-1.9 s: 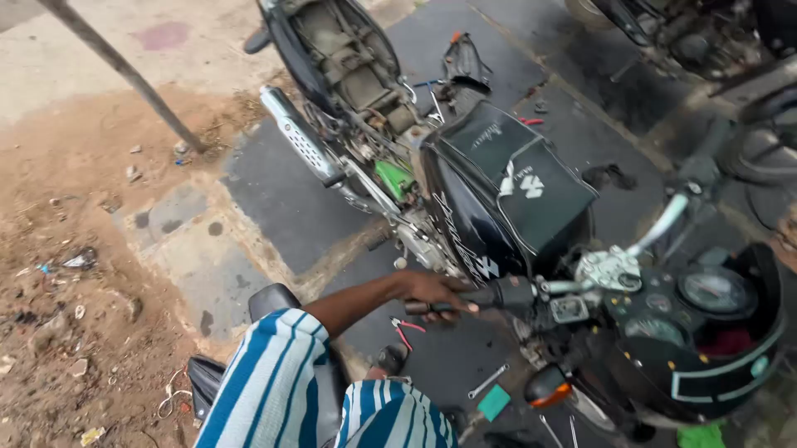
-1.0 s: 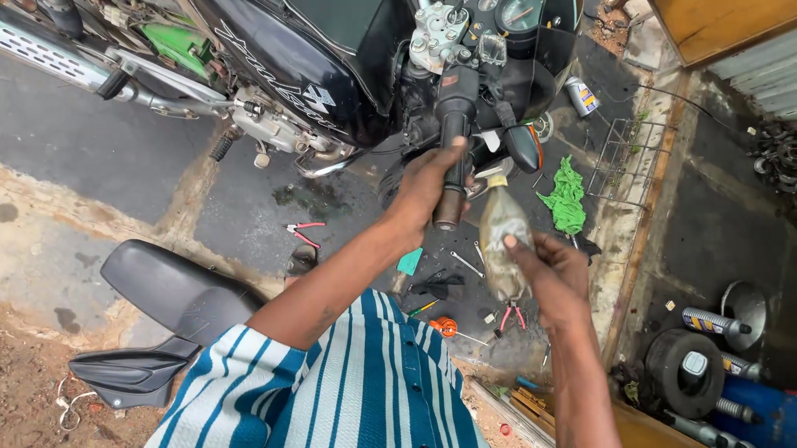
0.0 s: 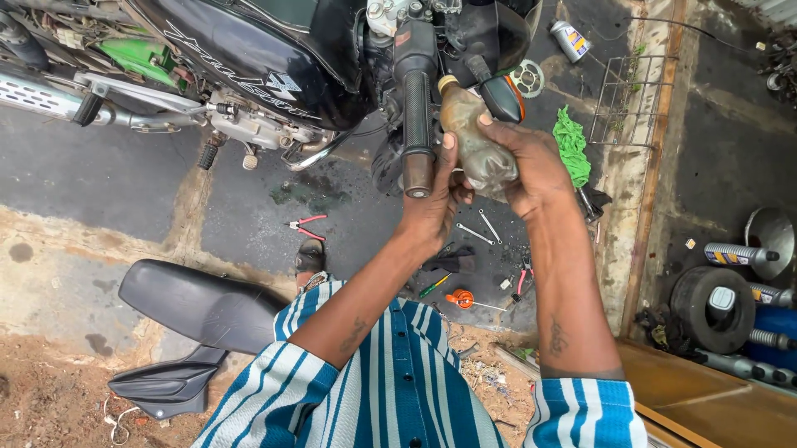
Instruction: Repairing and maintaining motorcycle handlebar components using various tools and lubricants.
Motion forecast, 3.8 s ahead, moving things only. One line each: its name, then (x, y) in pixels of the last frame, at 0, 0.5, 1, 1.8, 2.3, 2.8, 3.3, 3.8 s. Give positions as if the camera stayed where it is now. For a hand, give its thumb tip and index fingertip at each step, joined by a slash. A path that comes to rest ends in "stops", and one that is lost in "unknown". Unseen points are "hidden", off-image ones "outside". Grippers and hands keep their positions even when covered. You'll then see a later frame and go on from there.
clear plastic bottle with yellow cap: (476, 137) (501, 172) (539, 106) (529, 122) (499, 135) (559, 214) (551, 235) (561, 252)
motorcycle handlebar with black grips: (392, 12) (392, 12) (392, 12) (392, 12) (392, 12) outside (418, 21) (441, 42)
left hand: (450, 144)/(459, 156) (488, 179)/(486, 179) (396, 193)/(408, 191) (390, 164)/(403, 172) (396, 148)/(408, 161) (415, 133)/(394, 100) (233, 134)/(238, 90) (205, 68)/(211, 58)
right hand: (487, 121)/(477, 126) (487, 216)/(520, 150) (511, 126)/(537, 115) (503, 127)/(530, 125) (483, 134)/(507, 145) (564, 228)/(555, 214) (554, 245)/(547, 226) (558, 258)/(551, 236)

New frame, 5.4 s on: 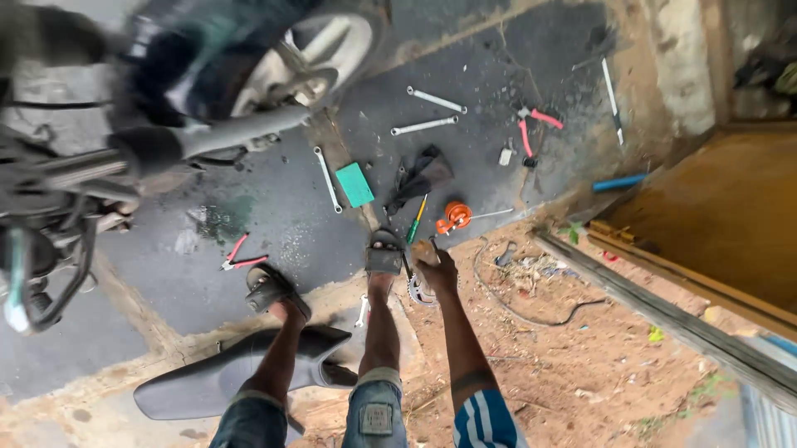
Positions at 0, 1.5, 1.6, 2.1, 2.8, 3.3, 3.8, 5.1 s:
clear plastic bottle with yellow cap: (425, 254) (404, 204) stops
orange pump oil can: (456, 217) (456, 217) (459, 218) (435, 266) outside outside outside outside
small metal brake piston: hidden hidden (361, 248) (341, 273) (186, 433) outside outside outside
right hand: (418, 262)/(434, 252) (431, 240)/(445, 243) (451, 235)/(466, 246) (464, 284)/(459, 273) outside outside outside outside

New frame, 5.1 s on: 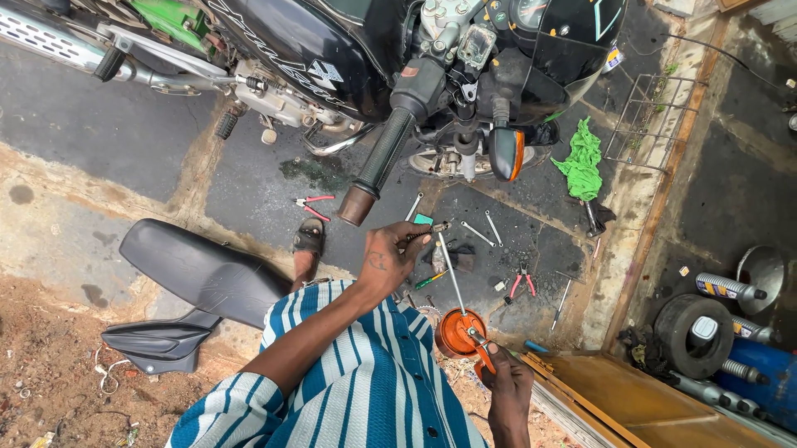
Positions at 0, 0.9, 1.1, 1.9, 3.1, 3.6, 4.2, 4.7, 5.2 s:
right hand: (494, 347)/(493, 375) (493, 345)/(485, 371) (493, 344)/(484, 369) (492, 341)/(488, 368) (490, 338)/(478, 357) (495, 339)/(487, 363) (495, 338)/(484, 360) (497, 339)/(487, 363) (505, 340)/(493, 352)

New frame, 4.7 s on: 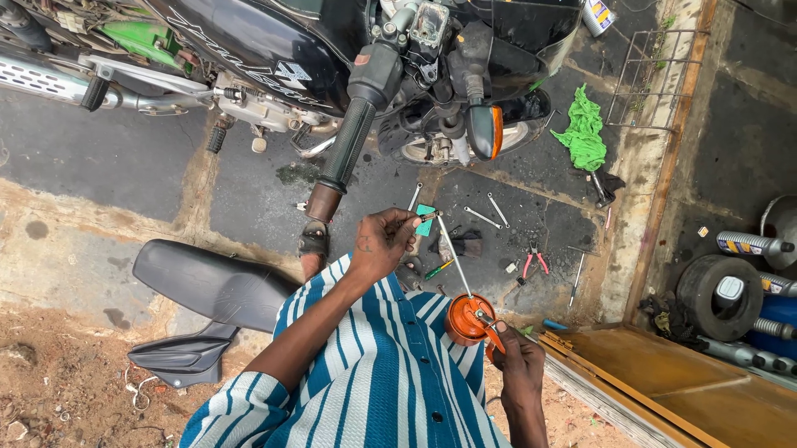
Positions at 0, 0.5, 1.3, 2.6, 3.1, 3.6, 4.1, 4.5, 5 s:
orange pump oil can: (471, 320) (472, 314) (438, 296) (451, 284) stops
small metal brake piston: (430, 217) (435, 212) (391, 263) (392, 183) (395, 86) (420, 46) (421, 31) stops
motorcycle handlebar with black grips: (398, 9) (398, 9) (398, 9) (398, 9) outside outside outside outside outside
left hand: (418, 223)/(419, 224) (422, 217)/(424, 223) (384, 260)/(384, 262) (300, 168)/(294, 127) (301, 183)/(323, 156) (344, 181)/(371, 149) (375, 167)/(402, 135) (381, 168)/(403, 132) (379, 175)/(401, 136)
right hand: (502, 325)/(494, 350) (511, 325)/(501, 338) (444, 301)/(439, 296) (392, 196)/(404, 193) (388, 94)/(399, 95) (421, 59)/(428, 52) (419, 42)/(425, 34) (419, 36)/(422, 28) (422, 38)/(421, 28)

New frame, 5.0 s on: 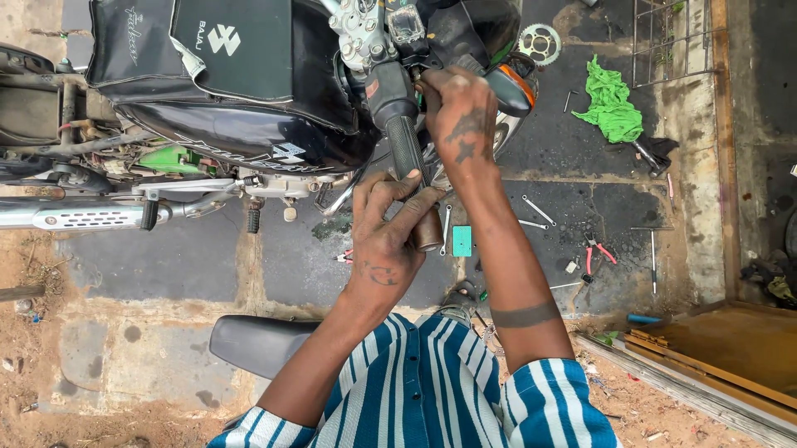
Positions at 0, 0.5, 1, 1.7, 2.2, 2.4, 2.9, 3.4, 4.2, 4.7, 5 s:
green and yellow screwdriver: (492, 284) (492, 284) (492, 284) (492, 284) (492, 284) (492, 284) (499, 286) (522, 275) (455, 266) (455, 256) (460, 246)
motorcycle handlebar with black grips: (361, 35) (356, 36) (349, 39) hidden hidden hidden hidden (364, 54) (358, 75) stops
left hand: (428, 229)/(437, 190) (427, 224)/(433, 189) (428, 233)/(434, 198) (414, 210)/(449, 172) unknown
right hand: (426, 83)/(422, 74) (426, 85)/(419, 73) (419, 87)/(419, 91) (429, 78)/(428, 91) (404, 308)/(403, 315) (444, 319)/(444, 324) (473, 314)/(468, 323) (503, 303)/(521, 281) (455, 290)/(470, 259) (462, 290)/(469, 259) (465, 279)/(471, 245)

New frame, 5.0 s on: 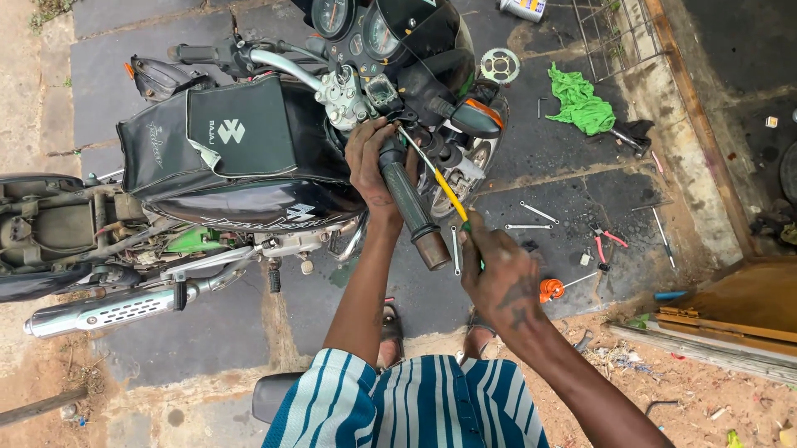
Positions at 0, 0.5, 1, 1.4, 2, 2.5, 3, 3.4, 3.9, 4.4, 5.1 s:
green and yellow screwdriver: (450, 194) (455, 180) (464, 173) (470, 168) (472, 176) (472, 168) (472, 199) (473, 198) (476, 175) (482, 133) (464, 187)
motorcycle handlebar with black grips: (342, 98) (347, 93) (351, 88) (359, 81) (362, 73) (356, 85) (351, 96) (352, 91) (355, 79) (352, 73) (336, 92)
left hand: (416, 142)/(390, 129) (415, 144)/(392, 127) (416, 141)/(393, 125) (419, 143)/(396, 124) (417, 142)/(397, 123) (414, 136)/(394, 121) (371, 147)/(385, 150) (378, 146)/(376, 155) (376, 138)/(376, 148) (377, 137)/(373, 146) (354, 129)/(318, 120)
right hand: (472, 242)/(470, 212) (470, 244)/(464, 208) (458, 230)/(461, 202) (464, 244)/(462, 210) (448, 247)/(455, 220) (470, 235)/(473, 199) (465, 247)/(466, 212) (454, 260)/(457, 227) (449, 252)/(456, 222) (444, 236)/(451, 215) (454, 243)/(459, 216)

